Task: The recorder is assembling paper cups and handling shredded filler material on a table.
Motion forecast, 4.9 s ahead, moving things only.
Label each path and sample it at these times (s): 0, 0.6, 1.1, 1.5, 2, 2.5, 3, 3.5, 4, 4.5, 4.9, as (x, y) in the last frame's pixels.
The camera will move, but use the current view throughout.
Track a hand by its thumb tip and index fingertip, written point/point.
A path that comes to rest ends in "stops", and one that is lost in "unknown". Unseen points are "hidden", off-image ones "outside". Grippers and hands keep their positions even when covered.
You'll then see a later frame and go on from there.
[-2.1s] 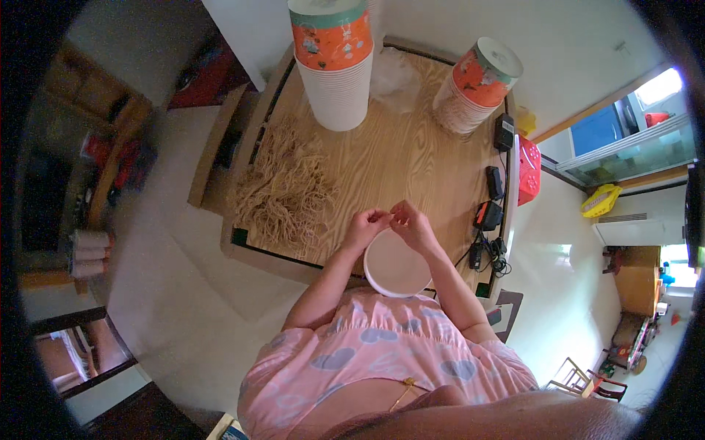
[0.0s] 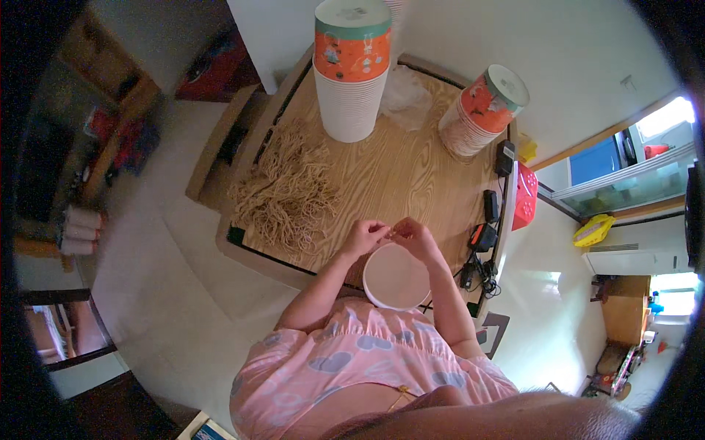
piece of tan twine: (391, 233) (395, 229) (396, 225) (400, 224) (400, 222) (399, 220) (396, 233) (400, 239) (399, 252) stops
left hand: (387, 229)/(387, 230) (389, 229)/(390, 220) (392, 222)/(391, 223) (398, 218)/(396, 218) (397, 217)/(395, 215) (397, 214)/(395, 213) (386, 217)/(387, 215) (393, 233)/(392, 233) (391, 243)/(392, 242) (394, 250)/(396, 248) (393, 248)/(396, 246)
right hand: (394, 233)/(397, 234) (400, 230)/(400, 231) (399, 230)/(400, 231) (405, 225)/(405, 230) (403, 221)/(403, 225) (403, 221)/(402, 226) (399, 236)/(398, 241) (408, 248)/(411, 244) (408, 259)/(409, 254) stops

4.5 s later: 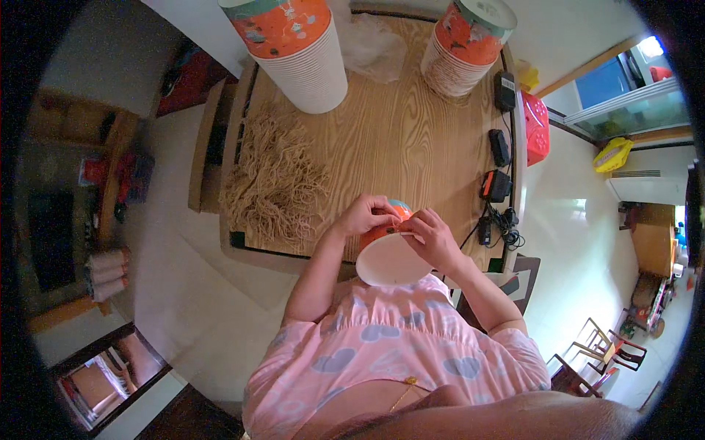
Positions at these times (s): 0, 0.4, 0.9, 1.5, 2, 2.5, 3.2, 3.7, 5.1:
orange paper bucket with white interior: (392, 249) (393, 244) (392, 243) (391, 241) (400, 222) (403, 224) (404, 258) stops
piece of tan twine: (395, 225) (394, 228) (395, 227) (396, 220) (369, 188) (381, 201) (405, 223) (430, 211) (436, 217)
left hand: (395, 222)/(396, 219) (392, 222)/(395, 218) (391, 218)/(392, 214) (396, 215)/(398, 210) (361, 189)/(360, 185) (371, 200)/(373, 194) (407, 224)/(396, 223) (414, 232)/(408, 224) (424, 223)/(424, 221)
right hand: (409, 236)/(406, 227) (410, 239)/(405, 229) (412, 241)/(407, 230) (414, 232)/(406, 223) (437, 225)/(437, 212) (407, 256)/(408, 255) (422, 204)/(416, 206) (458, 182)/(453, 180) (456, 216)/(460, 208)

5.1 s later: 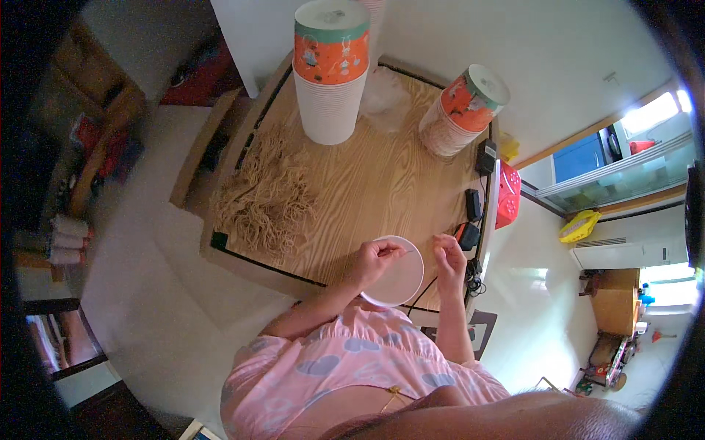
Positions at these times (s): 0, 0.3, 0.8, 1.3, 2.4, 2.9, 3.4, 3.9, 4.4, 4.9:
piece of tan twine: (414, 249) (412, 257) (413, 260) (413, 258) (412, 269) stops
right hand: (432, 250)/(437, 243) (415, 262)/(418, 252) (419, 264)/(420, 261) (418, 264)/(420, 260) (426, 268)/(423, 264) (423, 276)/(420, 267) stops

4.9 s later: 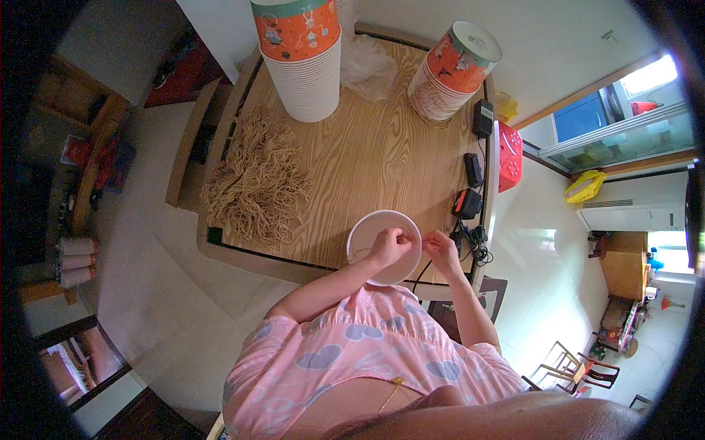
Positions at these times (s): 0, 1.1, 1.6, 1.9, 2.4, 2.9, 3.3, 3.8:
left hand: (411, 244)/(408, 240) (408, 245)/(407, 244) (409, 245)/(408, 244) (410, 246)/(411, 243) (409, 244)/(408, 242) (411, 243)/(409, 240) (413, 241)/(409, 240) (414, 235)/(414, 226)
right hand: (424, 245)/(423, 242) (420, 250)/(421, 245) (419, 249)/(420, 245) (421, 246)/(421, 246) (438, 232)/(436, 239) (430, 238)/(427, 240) (424, 244)/(420, 240) (427, 237)/(425, 237)

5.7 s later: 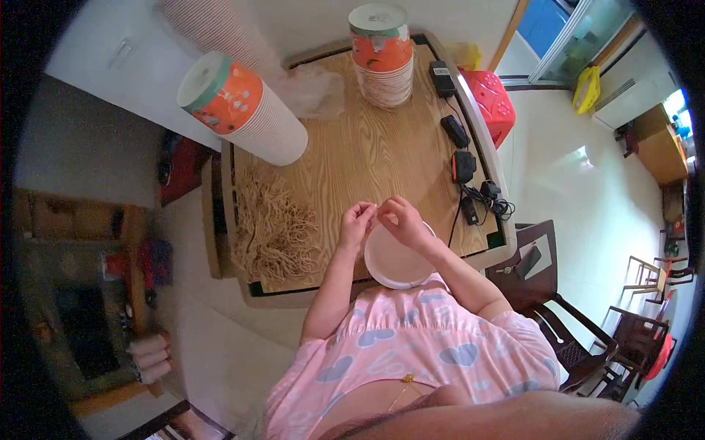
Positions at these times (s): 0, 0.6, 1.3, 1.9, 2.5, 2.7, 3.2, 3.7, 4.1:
right hand: (381, 220)/(383, 215) (386, 209)/(386, 206) (384, 217)/(386, 213) (381, 204)/(386, 200) (379, 204)/(381, 201) (378, 208)/(380, 204) (382, 211)/(382, 210) (380, 223)/(383, 221) (378, 225)/(383, 220)

